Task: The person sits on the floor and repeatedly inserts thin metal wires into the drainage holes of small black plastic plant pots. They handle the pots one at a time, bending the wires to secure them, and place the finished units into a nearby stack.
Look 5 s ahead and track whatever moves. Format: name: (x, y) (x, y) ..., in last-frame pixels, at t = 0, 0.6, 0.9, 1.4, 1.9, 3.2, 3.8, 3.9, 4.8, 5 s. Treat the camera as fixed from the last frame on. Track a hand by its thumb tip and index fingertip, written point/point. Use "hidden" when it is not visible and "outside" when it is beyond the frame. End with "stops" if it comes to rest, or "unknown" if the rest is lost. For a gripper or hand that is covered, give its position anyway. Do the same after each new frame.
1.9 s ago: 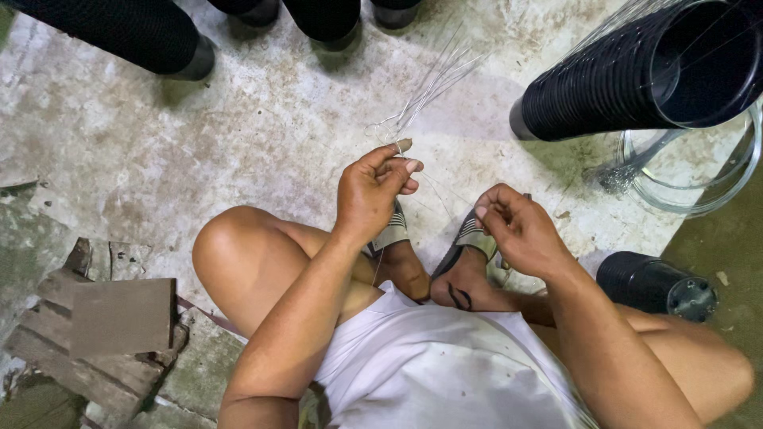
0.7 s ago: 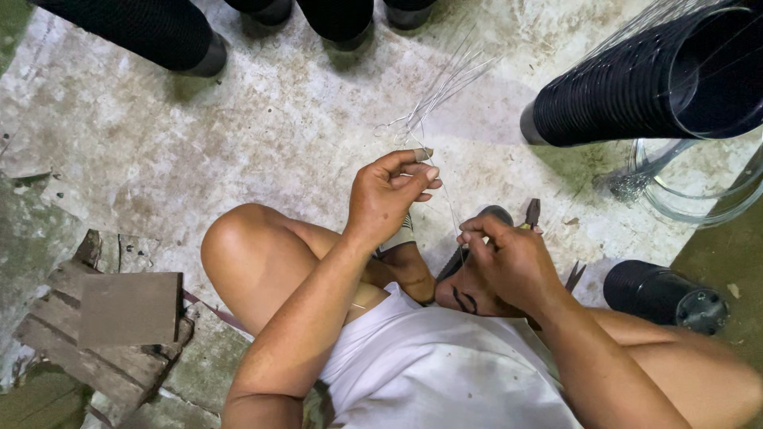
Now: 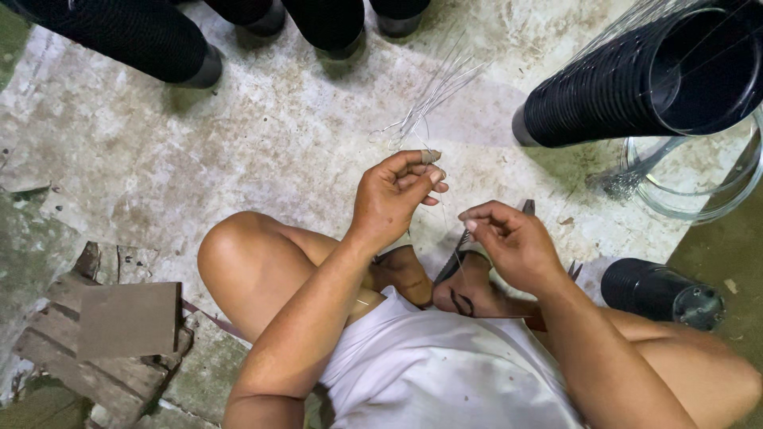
small black plastic pot: hidden hidden hidden outside outside outside outside outside (393, 96) (435, 171)
thin metal wire hanger: (442, 209) (428, 199) (446, 191) (445, 171) (402, 185) (467, 180) (458, 163) (465, 162) (505, 138) (511, 129)
left hand: (436, 176)/(438, 158) (435, 164)/(429, 152) (438, 163)/(437, 148) (405, 127)/(411, 125) (371, 121)/(378, 117) outside outside outside (374, 101)/(373, 86) (412, 179)/(415, 170)
right hand: (469, 226)/(462, 219) (476, 225)/(468, 220) (468, 225)/(461, 217) (481, 191)/(480, 168) (434, 233)/(440, 230) (457, 217)/(451, 214) (453, 224)/(448, 222) (453, 224)/(448, 224) (481, 188)/(477, 179) (477, 187)/(474, 177)

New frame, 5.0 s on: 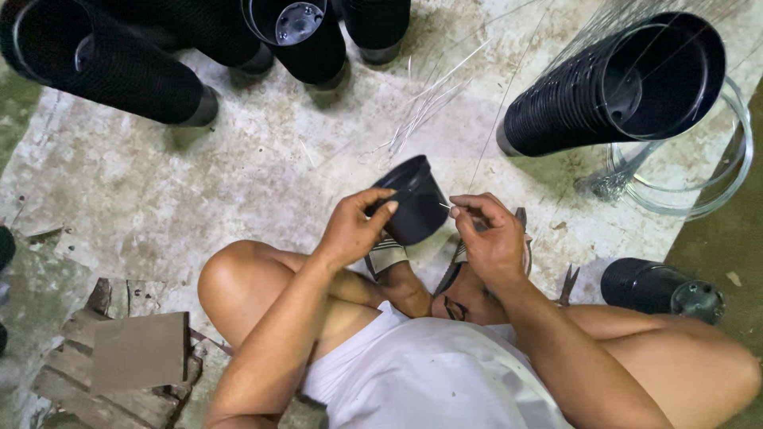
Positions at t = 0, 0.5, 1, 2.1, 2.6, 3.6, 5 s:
small black plastic pot: (411, 200) (422, 221) (415, 220) (425, 252) (423, 243) (429, 238) (428, 262)
thin metal wire hanger: (483, 155) (473, 160) (469, 157) (426, 177) (436, 169) (435, 175) (436, 176)
left hand: (395, 206)/(398, 198) (415, 230)/(416, 217) (417, 232)/(418, 222) (432, 234)/(429, 219) (437, 245)/(438, 239) (439, 254)/(436, 247) (439, 233)/(435, 231)
right hand: (456, 211)/(453, 201) (451, 220)/(449, 211) (449, 221)/(446, 214) (434, 237)/(434, 217) (439, 254)/(441, 230) (447, 260)/(454, 248) (435, 240)/(446, 236)

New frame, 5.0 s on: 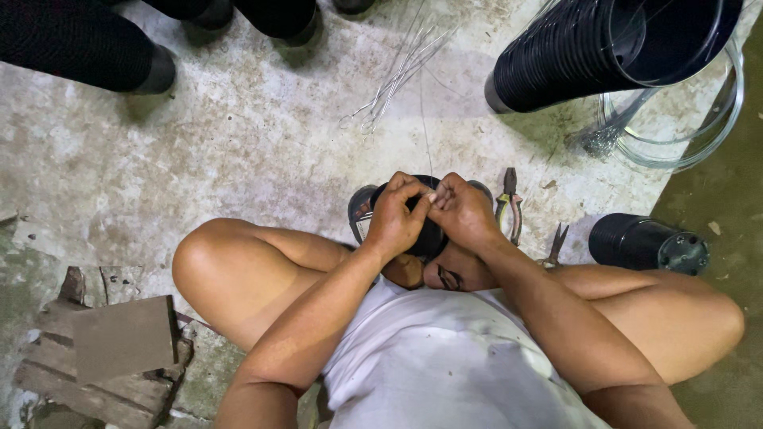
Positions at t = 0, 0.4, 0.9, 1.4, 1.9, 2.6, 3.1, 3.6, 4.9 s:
small black plastic pot: (422, 226) (418, 230) (421, 220) (428, 220) (428, 199) (394, 179) (387, 181) (421, 200) (417, 200)
thin metal wire hanger: (426, 137) (431, 136) (435, 139) (463, 118) (454, 107) (420, 106) (439, 123) (428, 115) (407, 126)
left hand: (431, 197)/(427, 195) (427, 200)/(424, 196) (364, 156)/(338, 131) (366, 156)/(362, 153) (396, 223)/(400, 211) (403, 214)/(408, 213) (403, 208)/(407, 201) (417, 200)/(411, 189) (419, 202)/(413, 191)
right hand: (427, 205)/(437, 200) (431, 222)/(430, 214) (447, 223)/(448, 220) (465, 216)/(465, 215) (466, 166)/(455, 157) (434, 131)/(403, 142) (422, 169)/(416, 168) (456, 180)/(460, 174) (441, 184)/(444, 177)

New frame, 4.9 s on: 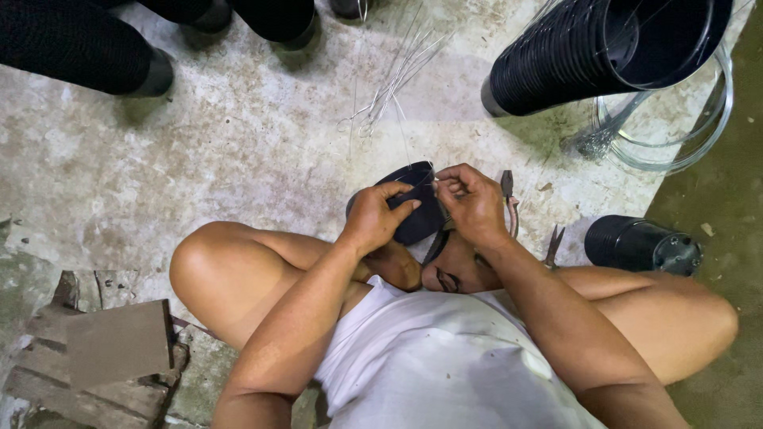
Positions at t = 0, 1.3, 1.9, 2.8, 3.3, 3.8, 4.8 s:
small black plastic pot: (414, 203) (415, 201) (420, 200) (421, 225) (423, 238) (421, 238) (430, 193)
thin metal wire hanger: (403, 129) (451, 136) (438, 141) (430, 138) (433, 140) (438, 140) (426, 119)
left hand: (415, 205)/(409, 194) (418, 226)/(423, 214) (427, 216)/(422, 213) (422, 206)/(423, 201) (428, 210)/(429, 206) (431, 208)/(430, 204) (428, 137)/(421, 124)
right hand: (437, 186)/(440, 180) (434, 218)/(438, 211) (429, 219)/(437, 212) (434, 221)/(434, 218) (430, 222)/(436, 219) (434, 234)/(432, 224) (428, 234)/(432, 230)

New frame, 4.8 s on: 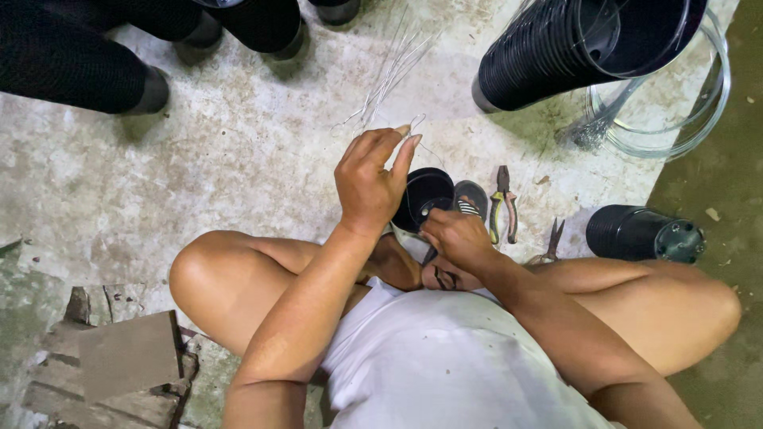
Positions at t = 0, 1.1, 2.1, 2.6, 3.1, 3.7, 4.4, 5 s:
small black plastic pot: (424, 197) (436, 123) outside (632, 30) (640, 19) (640, 46) stops
thin metal wire hanger: (415, 124) (465, 163) outside outside outside (638, 6) (638, 6) hidden
thin metal wire hanger: hidden hidden hidden hidden (380, 102) (388, 100) (380, 124) (396, 147)
left hand: (412, 141)/(404, 129) (456, 175)/(466, 153) (697, 10)/outside (434, 138)/(427, 110) (353, 151)/(351, 140) (366, 136)/(371, 129) (376, 147)/(376, 146) (397, 166)/(392, 159)
right hand: (424, 237)/(428, 233) (468, 199)/(472, 154) (756, 184)/(760, 164) (631, 92)/(634, 88) (610, 86)/(621, 68) (494, 223)/(499, 197) (438, 217)/(437, 206) (416, 194)/(413, 197)

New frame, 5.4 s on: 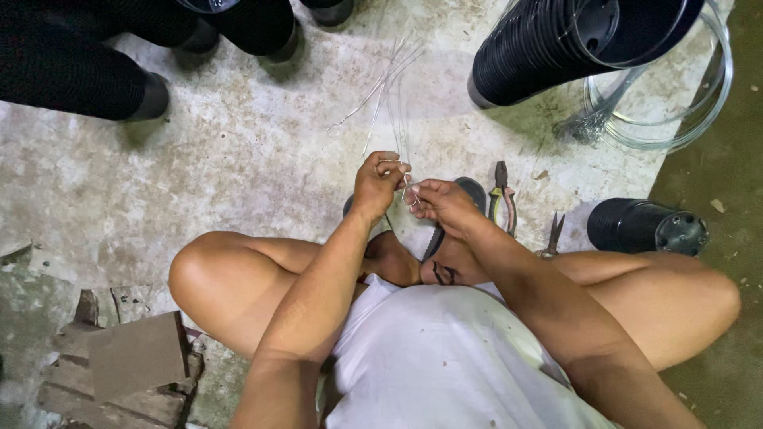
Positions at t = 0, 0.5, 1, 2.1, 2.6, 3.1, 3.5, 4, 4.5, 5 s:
thin metal wire hanger: (399, 143) (392, 152) (385, 132) (397, 149) (420, 141) (420, 142) (420, 153) (418, 145) (396, 149) (414, 150)
left hand: (402, 168)/(397, 158) (404, 177)/(406, 169) (396, 169)/(399, 158) (401, 198)/(410, 195) (409, 213)/(413, 217) (399, 211)/(411, 214) (396, 215)/(409, 217) (410, 222)/(417, 225) (410, 216)/(410, 221) (415, 218)/(411, 217)
right hand: (418, 187)/(411, 191) (419, 187)/(414, 191) (418, 191)/(415, 188) (407, 178)/(399, 175) (410, 168)/(412, 173) (413, 167)/(412, 170) (418, 167)/(415, 173) (416, 172)/(409, 178) (412, 195)/(407, 191) (417, 196)/(418, 203)

